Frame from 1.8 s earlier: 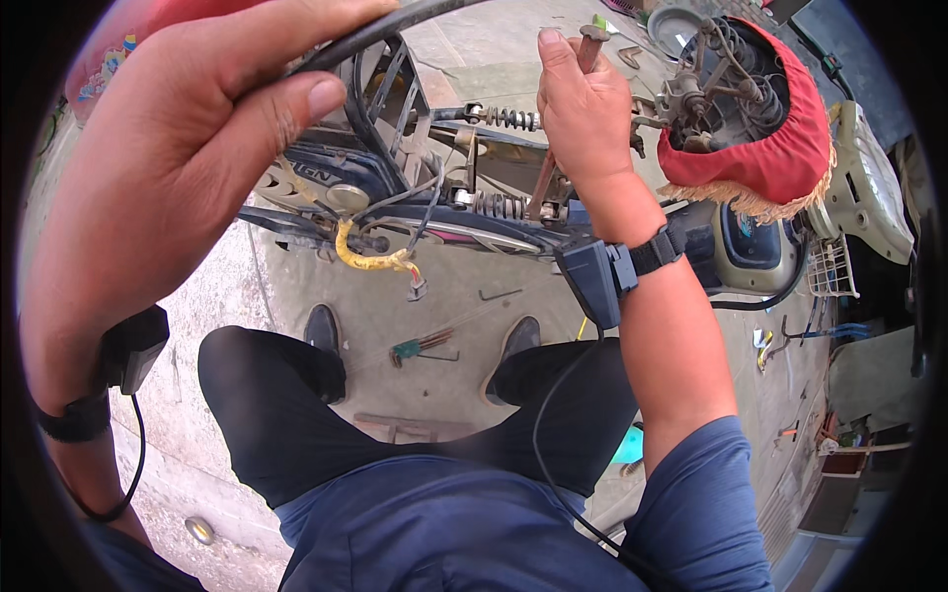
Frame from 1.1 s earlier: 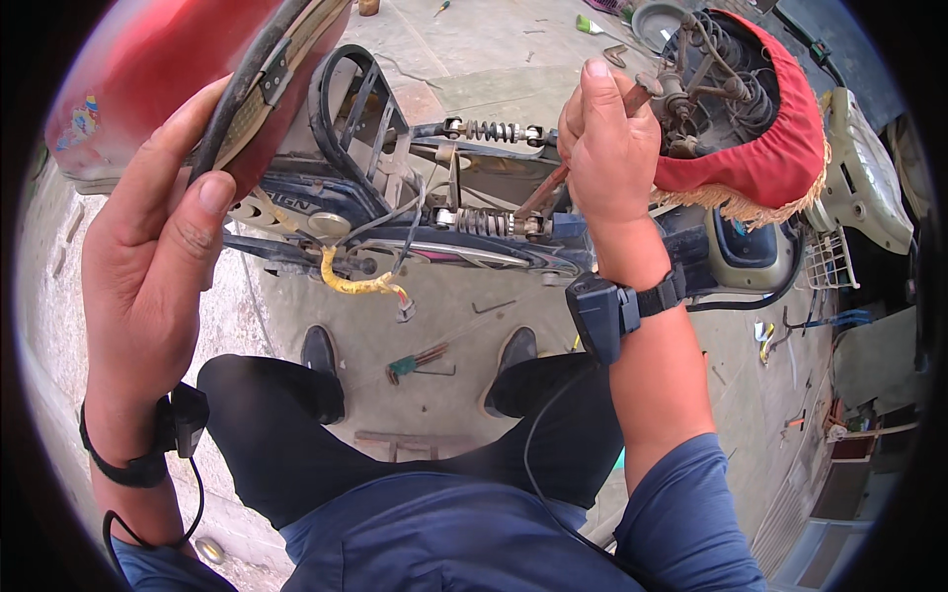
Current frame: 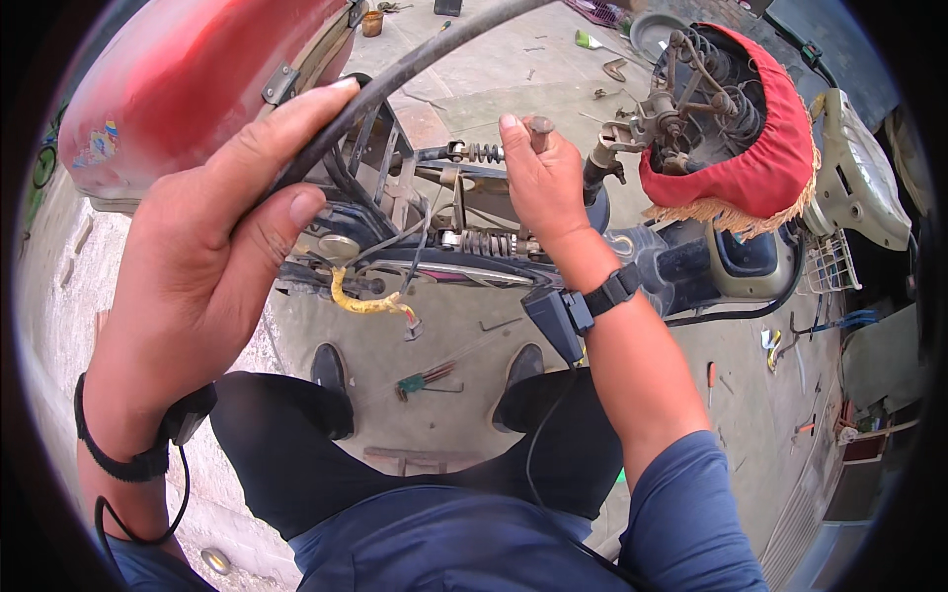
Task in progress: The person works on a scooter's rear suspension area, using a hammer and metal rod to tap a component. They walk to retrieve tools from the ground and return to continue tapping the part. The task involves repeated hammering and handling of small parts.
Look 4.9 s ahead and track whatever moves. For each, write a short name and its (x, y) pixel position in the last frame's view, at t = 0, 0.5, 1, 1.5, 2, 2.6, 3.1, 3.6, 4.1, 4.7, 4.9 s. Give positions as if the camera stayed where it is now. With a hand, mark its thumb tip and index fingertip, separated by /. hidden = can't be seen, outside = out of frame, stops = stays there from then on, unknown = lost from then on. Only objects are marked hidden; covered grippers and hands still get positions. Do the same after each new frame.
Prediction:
rusty metal hammer: (407, 68) (403, 84) (441, 85) (481, 73) (467, 74) (475, 72) (494, 88) (503, 113) (445, 197) (428, 128) (407, 100)
rusty red metal rod with flared head: (533, 170) (553, 184) (590, 183) (564, 172) (577, 156) (569, 152) (566, 167) (546, 173) (543, 176) stops
left hand: (307, 191)/(339, 79) (315, 211)/(327, 113) (331, 225)/(345, 138) (362, 192)/(386, 103) (342, 196)/(374, 115) (354, 194)/(377, 109) (356, 223)/(391, 133) (322, 282)/(369, 184) (287, 328)/(320, 242) (271, 322)/(282, 233) (259, 314)/(264, 222)
right hand: (506, 107)/(510, 147) (534, 115)/(542, 158) (589, 117)/(583, 174) (543, 108)/(549, 156) (566, 82)/(565, 136) (551, 83)/(555, 136) (527, 128)/(528, 179) (501, 137)/(507, 175) (503, 142)/(507, 179) (491, 147)/(495, 179) (491, 148)/(498, 176)

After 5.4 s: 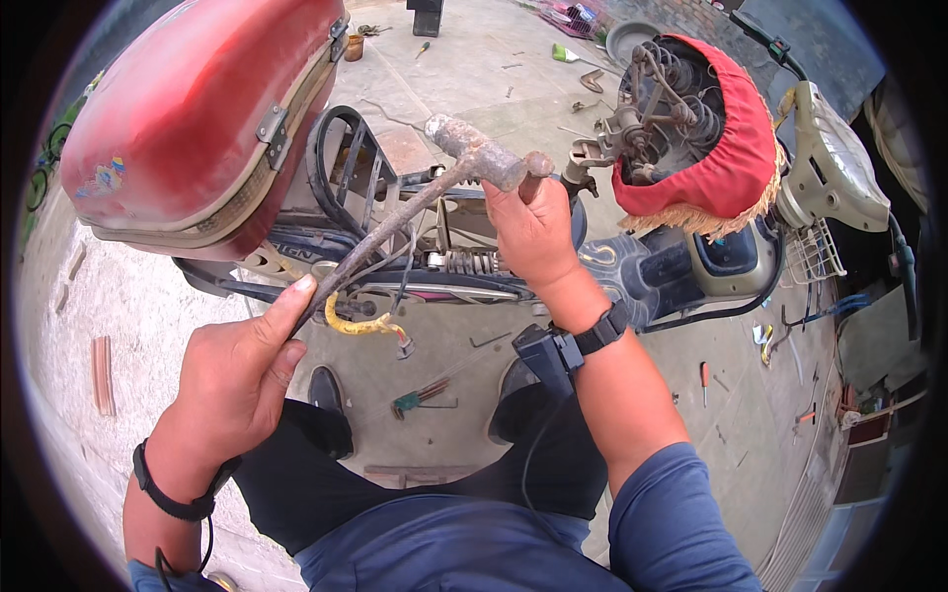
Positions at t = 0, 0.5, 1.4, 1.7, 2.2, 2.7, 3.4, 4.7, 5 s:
rusty metal hammer: (397, 221) (329, 126) (395, 173) (399, 176) (451, 204) (419, 172) (399, 139) (396, 155) (436, 212)
left hand: (289, 358)/(305, 284) (258, 344)/(253, 254) (281, 359)/(277, 288) (293, 359)/(291, 287) (322, 345)/(347, 272) (272, 330)/(292, 242) (277, 319)/(284, 232) (295, 340)/(296, 264) (318, 358)/(333, 293)
right hand: (481, 172)/(487, 205) (468, 179)/(475, 201) (504, 161)/(514, 208) (496, 171)/(509, 212) (479, 167)/(482, 199) (475, 162)/(489, 200) (470, 165)/(480, 200) (487, 162)/(502, 207) (474, 187)/(476, 207)

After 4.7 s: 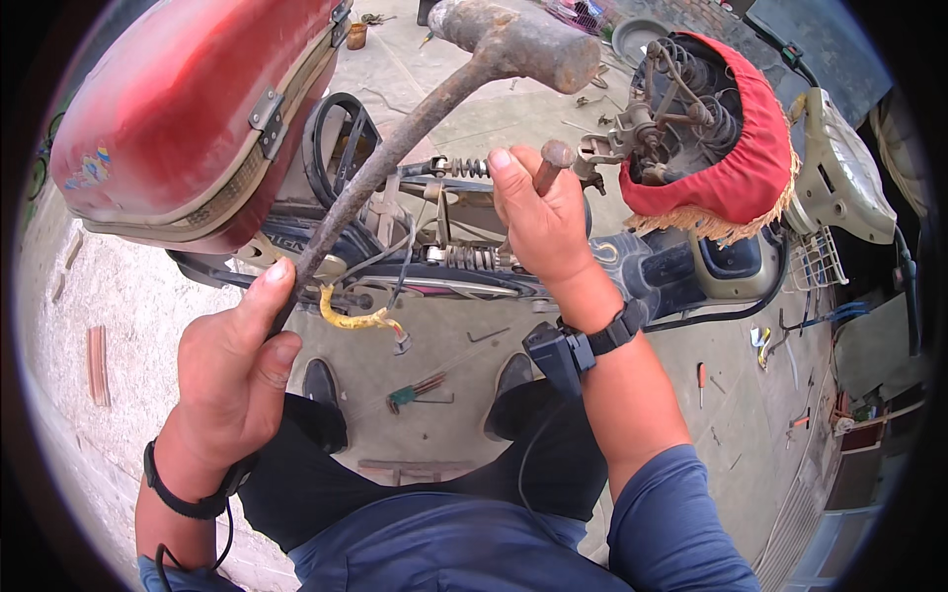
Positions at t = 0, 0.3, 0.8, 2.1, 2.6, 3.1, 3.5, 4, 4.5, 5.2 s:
rusty metal hammer: (397, 145) (439, 207) (407, 223) (401, 192) (418, 213) (405, 212) (431, 228) (418, 246) (368, 155) (414, 250)
rusty red metal rod with flared head: (533, 200) (529, 213) (532, 222) (516, 227) (519, 224) (528, 220) (520, 222) (514, 214) (512, 215) (504, 213)
left hand: (287, 340)/(287, 262) (311, 359)/(327, 294) (307, 376)/(321, 315) (295, 378)/(301, 320) (299, 392)/(297, 345) (305, 389)/(299, 338) (322, 394)/(324, 340) (305, 380)/(317, 319) (286, 371)/(278, 311) (305, 376)/(319, 317)
right hand: (493, 155)/(508, 203) (479, 181)/(480, 201) (483, 184)/(490, 215) (465, 188)/(487, 218) (474, 183)/(495, 219) (483, 174)/(505, 216) (474, 186)/(485, 217) (465, 180)/(477, 210) (464, 177)/(478, 205) (456, 192)/(476, 216)

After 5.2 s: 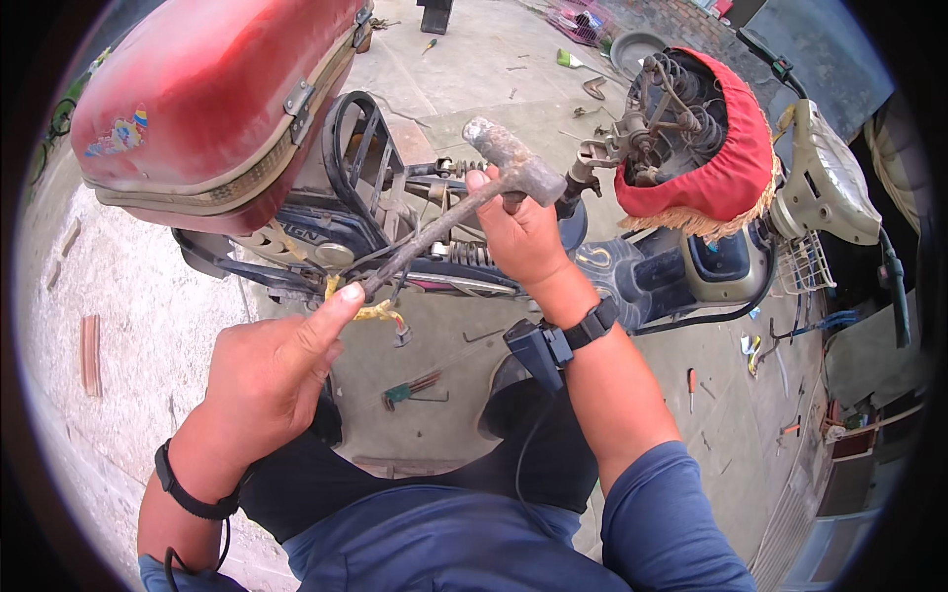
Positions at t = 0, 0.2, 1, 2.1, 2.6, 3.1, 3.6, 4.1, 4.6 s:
rusty metal hammer: (434, 231) (392, 159) (437, 205) (415, 123) (439, 133) (463, 116) (408, 50) (391, 71) (384, 141)
rusty red metal rod with flared head: (511, 207) (511, 212) (531, 202) (542, 190) (537, 180) (528, 175) (534, 174) (553, 181) (553, 233)
left hand: (320, 350)/(344, 286) (304, 352)/(307, 289) (334, 361)/(345, 298) (304, 296)/(317, 211) (330, 285)/(354, 205) (319, 238)/(361, 147) (317, 196)/(355, 107) (306, 212)/(328, 126) (315, 290)/(320, 215)
right hand: (468, 186)/(484, 209) (474, 173)/(496, 205) (494, 163)/(498, 193) (513, 145)/(525, 186) (507, 134)/(522, 176) (504, 124)/(511, 165) (509, 123)/(518, 164) (530, 135)/(533, 179) (520, 194)/(537, 230)

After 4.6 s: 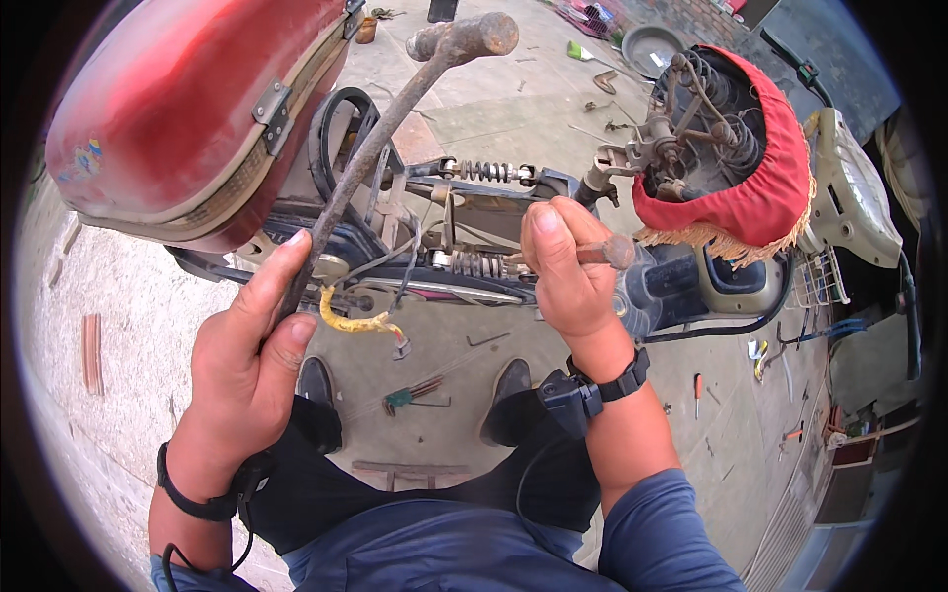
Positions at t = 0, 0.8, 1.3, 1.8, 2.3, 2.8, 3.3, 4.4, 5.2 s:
rusty metal hammer: (370, 151) (430, 178) (403, 229) (387, 145) (390, 182) (419, 232) (384, 155) (455, 222) (384, 167)
rusty red metal rod with flared head: (566, 256) (545, 220) (553, 217) (537, 217) (541, 218) (530, 207) (530, 209) (536, 200) (599, 233)
left hand: (298, 324)/(299, 242) (287, 374)/(308, 301) (280, 372)/(305, 302) (276, 372)/(284, 306) (283, 370)/(286, 297) (291, 373)/(298, 307) (291, 375)/(286, 307) (330, 363)/(359, 292) (290, 359)/(290, 276)
right hand: (530, 212)/(547, 250) (504, 176)/(512, 218) (518, 167)/(517, 207) (495, 174)/(510, 219) (494, 171)/(510, 217) (481, 171)/(497, 210) (484, 173)/(506, 216) (498, 156)/(503, 196) (579, 186)/(571, 235)

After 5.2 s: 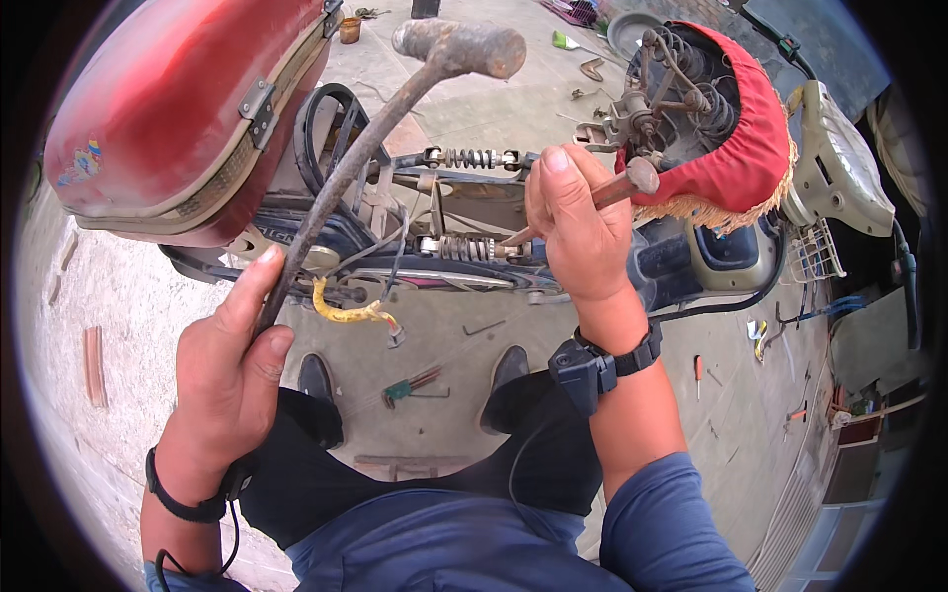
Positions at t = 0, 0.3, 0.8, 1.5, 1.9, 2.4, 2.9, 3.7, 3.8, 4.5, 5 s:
rusty metal hammer: (360, 152) (388, 341) (373, 382) (390, 380) (391, 382) (394, 390) (402, 387) stops
rusty red metal rod with flared head: (578, 209) (467, 336) (442, 359) (414, 351) stops
left hand: (278, 341)/(275, 258) (354, 419)/(350, 382) (364, 426)/(357, 403) (377, 435)/(366, 408) (379, 437)/(368, 410) (385, 437)/(373, 412) (390, 433)/(378, 412) (395, 432)/(384, 412) (396, 432)/(384, 412) (388, 434)/(379, 414) (391, 431)/(376, 412)
right hand: (547, 158)/(545, 208) (452, 322)/(473, 345) (444, 364)/(458, 349) (493, 259)/(489, 242) (494, 258)/(490, 248) (519, 269)/(520, 230) (501, 261)/(499, 246) (516, 247)/(511, 237) (515, 253)/(510, 241) (499, 264)/(502, 246) (498, 269)/(497, 246)

